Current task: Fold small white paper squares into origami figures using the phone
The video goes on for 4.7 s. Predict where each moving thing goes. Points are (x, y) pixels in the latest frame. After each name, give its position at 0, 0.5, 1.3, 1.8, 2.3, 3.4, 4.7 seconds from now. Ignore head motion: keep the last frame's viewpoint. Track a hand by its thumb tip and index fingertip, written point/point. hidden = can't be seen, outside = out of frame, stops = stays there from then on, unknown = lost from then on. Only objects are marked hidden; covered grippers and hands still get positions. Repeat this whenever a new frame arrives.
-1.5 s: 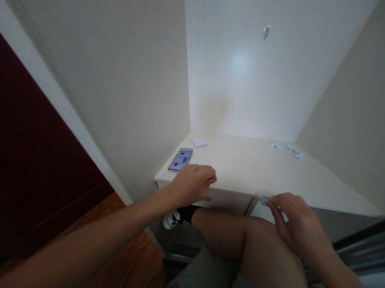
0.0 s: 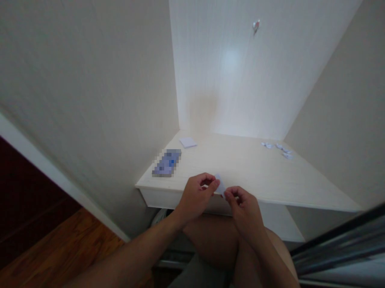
partly folded white paper: (220, 186) (222, 173) (212, 157) (220, 159) stops
left hand: (221, 181)/(218, 186) (224, 175)/(220, 166) (178, 168)/(176, 161) (162, 180)/(158, 172) (168, 176)/(161, 167) stops
right hand: (225, 190)/(224, 196) (226, 179)/(225, 187) (213, 153)/(214, 158) (221, 154)/(221, 159) stops

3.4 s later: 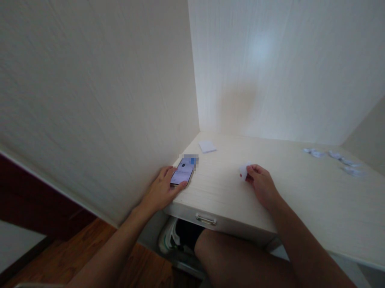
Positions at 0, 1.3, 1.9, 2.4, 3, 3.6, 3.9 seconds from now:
left hand: (184, 183)/(179, 170) (185, 183)/(178, 171) (194, 187)/(192, 169) (185, 181)/(179, 168) (184, 180)/(179, 169) (188, 184)/(181, 162) (190, 184)/(185, 165)

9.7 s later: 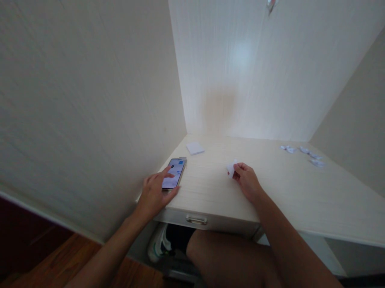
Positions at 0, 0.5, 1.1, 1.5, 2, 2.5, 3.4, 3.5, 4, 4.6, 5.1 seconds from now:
left hand: (177, 187)/(171, 168) (177, 187)/(169, 168) (179, 187)/(162, 164) (179, 187)/(164, 164) (179, 187)/(164, 163) (180, 187)/(175, 163) (180, 188)/(176, 165) (180, 187)/(174, 165) (180, 185)/(164, 160) (178, 182)/(163, 160) (173, 158)/(174, 145)

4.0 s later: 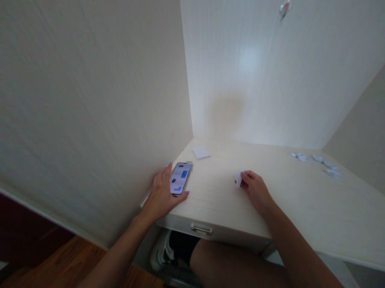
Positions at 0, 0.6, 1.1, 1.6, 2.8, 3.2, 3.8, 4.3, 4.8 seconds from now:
partly folded white paper: (238, 178) (239, 179) (238, 179) (238, 179) (238, 179) (238, 178) (252, 181) stops
left hand: (187, 190)/(172, 164) (185, 187)/(170, 164) (179, 162)/(181, 148) (163, 190)/(167, 176) (171, 195)/(171, 188) (182, 188)/(181, 178) (251, 179)/(249, 178) (252, 185)/(248, 181) (253, 181)/(244, 178)
right hand: (240, 172)/(241, 178) (240, 173)/(240, 178) (240, 173)/(240, 179) (239, 173)/(240, 179) (240, 172)/(240, 178) (241, 172)/(241, 178) (253, 175)/(253, 178) (252, 179)/(252, 181) (249, 178)/(251, 182)

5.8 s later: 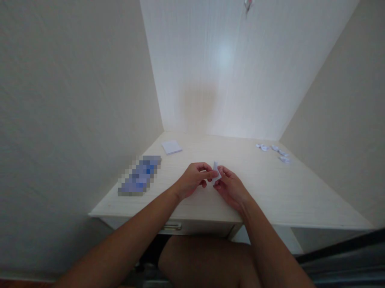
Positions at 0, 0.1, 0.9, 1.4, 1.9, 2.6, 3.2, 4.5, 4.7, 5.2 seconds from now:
left hand: (219, 173)/(213, 175) (219, 173)/(214, 176) (217, 175)/(218, 169) (218, 177)/(216, 173) (219, 179)/(211, 173) (215, 169)/(212, 166) (216, 171)/(215, 167) stops

